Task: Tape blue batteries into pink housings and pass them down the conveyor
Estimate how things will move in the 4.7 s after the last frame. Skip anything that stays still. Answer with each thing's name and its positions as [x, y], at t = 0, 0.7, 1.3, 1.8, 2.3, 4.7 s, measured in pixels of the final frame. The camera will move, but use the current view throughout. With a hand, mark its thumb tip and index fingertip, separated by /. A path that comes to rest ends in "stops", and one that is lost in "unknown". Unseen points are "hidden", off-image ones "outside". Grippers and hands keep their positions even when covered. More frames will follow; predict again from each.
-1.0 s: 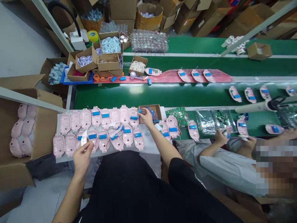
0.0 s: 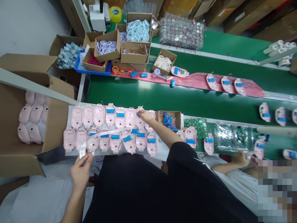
white tape roll: [87, 158] [88, 157] [98, 158] [114, 157] [111, 157] hidden
right hand: [139, 117]/[137, 114] [141, 117]/[136, 114] [145, 115]/[141, 109] [142, 116]/[141, 113] [139, 117]/[138, 111] [135, 112]/[134, 109]

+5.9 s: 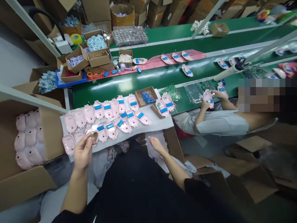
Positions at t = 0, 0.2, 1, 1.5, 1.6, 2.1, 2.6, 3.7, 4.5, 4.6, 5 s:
white tape roll: [92, 137] [71, 151] [89, 171] [103, 165] [105, 168] [106, 140] [115, 142] [122, 122] [118, 127] [110, 122] hidden
blue battery: hidden hidden hidden hidden hidden hidden [150, 92] [128, 115] [134, 95] [130, 107] [130, 121]
left hand: [93, 140]/[92, 133] [64, 162]/[61, 146] [85, 181]/[101, 171] [99, 173]/[111, 163] [103, 173]/[114, 161] [98, 141]/[101, 132] [111, 130]/[108, 131] [117, 114]/[114, 116] [114, 119]/[112, 119] [116, 117]/[113, 115] [125, 119]/[125, 117]
right hand: [148, 136]/[152, 142] [150, 147]/[154, 151] [135, 147]/[137, 148] [132, 171]/[128, 154] [127, 173]/[119, 144] [128, 152]/[127, 153] [152, 92]/[151, 92] [131, 118]/[123, 112] [136, 94]/[129, 95] [134, 101]/[125, 102] [132, 116]/[124, 122]

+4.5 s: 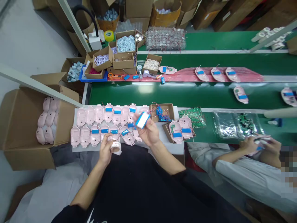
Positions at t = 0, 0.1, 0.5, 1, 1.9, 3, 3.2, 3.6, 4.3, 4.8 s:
white tape roll: [116, 147] [108, 141] hidden hidden [104, 146] [93, 153] [92, 153] [90, 150] [84, 157] [78, 158]
blue battery: [142, 120] [133, 133] [128, 146] [137, 131] [144, 112] hidden hidden hidden hidden hidden
blue battery: hidden hidden hidden hidden hidden [142, 115] [142, 117] [115, 144] [105, 147] [115, 141]
left hand: [113, 137]/[113, 135] [116, 138]/[115, 132] [124, 143]/[126, 139] [114, 123]/[114, 118] [108, 142]/[108, 143] [86, 150]/[90, 142] [80, 153]/[86, 144] [79, 151]/[82, 143] [73, 167]/[72, 150] [67, 161]/[67, 147]
right hand: [144, 122]/[137, 117] [139, 129]/[130, 124] [132, 143]/[123, 144] [140, 129]/[135, 126] [145, 112]/[145, 111] [144, 117]/[143, 116] [139, 119]/[137, 120] [109, 151]/[109, 141] [103, 158]/[105, 144] [110, 153]/[111, 144]

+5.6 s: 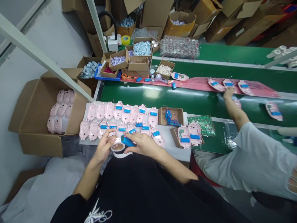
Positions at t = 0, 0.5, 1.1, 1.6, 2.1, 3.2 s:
white tape roll: [118, 147] [122, 137] [104, 135] [104, 135] [116, 136] [120, 136]
blue battery: [142, 111] [142, 111] [142, 111] [142, 111] [142, 111] [147, 92]
blue battery: [127, 141] [145, 109] [134, 110] [132, 112] [155, 92] [160, 92]
pink housing: [134, 115] [134, 115] [134, 115] [134, 115] [155, 96] [160, 94]
pink housing: [142, 114] [142, 114] [142, 114] [142, 114] [142, 114] [145, 95]
left hand: [116, 138]/[116, 131] [117, 132]/[114, 128] [100, 132]/[98, 130] [99, 131]/[98, 128] [112, 132]/[109, 131] [116, 131]/[112, 131]
right hand: [126, 152]/[123, 135] [140, 113]/[141, 110] [136, 114]/[137, 111] [135, 116]/[135, 115] [157, 96]/[157, 95] [149, 97]/[149, 93]

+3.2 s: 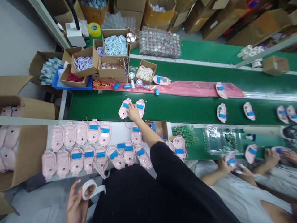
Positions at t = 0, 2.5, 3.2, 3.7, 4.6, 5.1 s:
white tape roll: [89, 190] [68, 177] [59, 178] [57, 182] [62, 183] [58, 190]
blue battery: [126, 105] [136, 109] stops
pink housing: [125, 109] [134, 112] stops
pink housing: [104, 134] hidden [124, 106] stops
pink housing: [94, 131] [94, 131] [98, 124] [112, 104] stops
pink housing: [101, 159] [101, 159] [101, 159] [102, 159] [89, 104] [89, 104]
pink housing: [89, 159] [89, 159] [89, 159] [89, 159] [89, 159] [93, 132]
left hand: [82, 189]/[79, 181] [60, 175]/[61, 170] [51, 175]/[56, 167] [50, 180]/[55, 172] [56, 180]/[61, 173] [51, 188]/[56, 179]

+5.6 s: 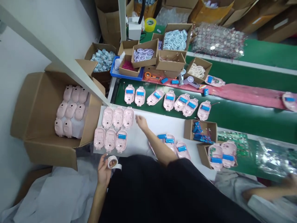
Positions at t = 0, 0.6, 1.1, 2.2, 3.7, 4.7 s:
white tape roll: [112, 162] [115, 161] [125, 158] [128, 160] [134, 188] [130, 159]
blue battery: hidden hidden hidden [149, 171] [165, 199] [143, 153]
pink housing: [121, 141] [137, 141] [179, 123] stops
left hand: [108, 159]/[107, 154] [111, 157]/[111, 151] [123, 153]/[121, 147] [120, 157]/[122, 146] [130, 183]/[131, 168] [124, 160]/[122, 150]
right hand: [135, 116]/[135, 122] [140, 148]/[140, 151] [182, 129]/[180, 132] [140, 182]/[139, 174] [168, 202]/[164, 187] [139, 155]/[139, 143]

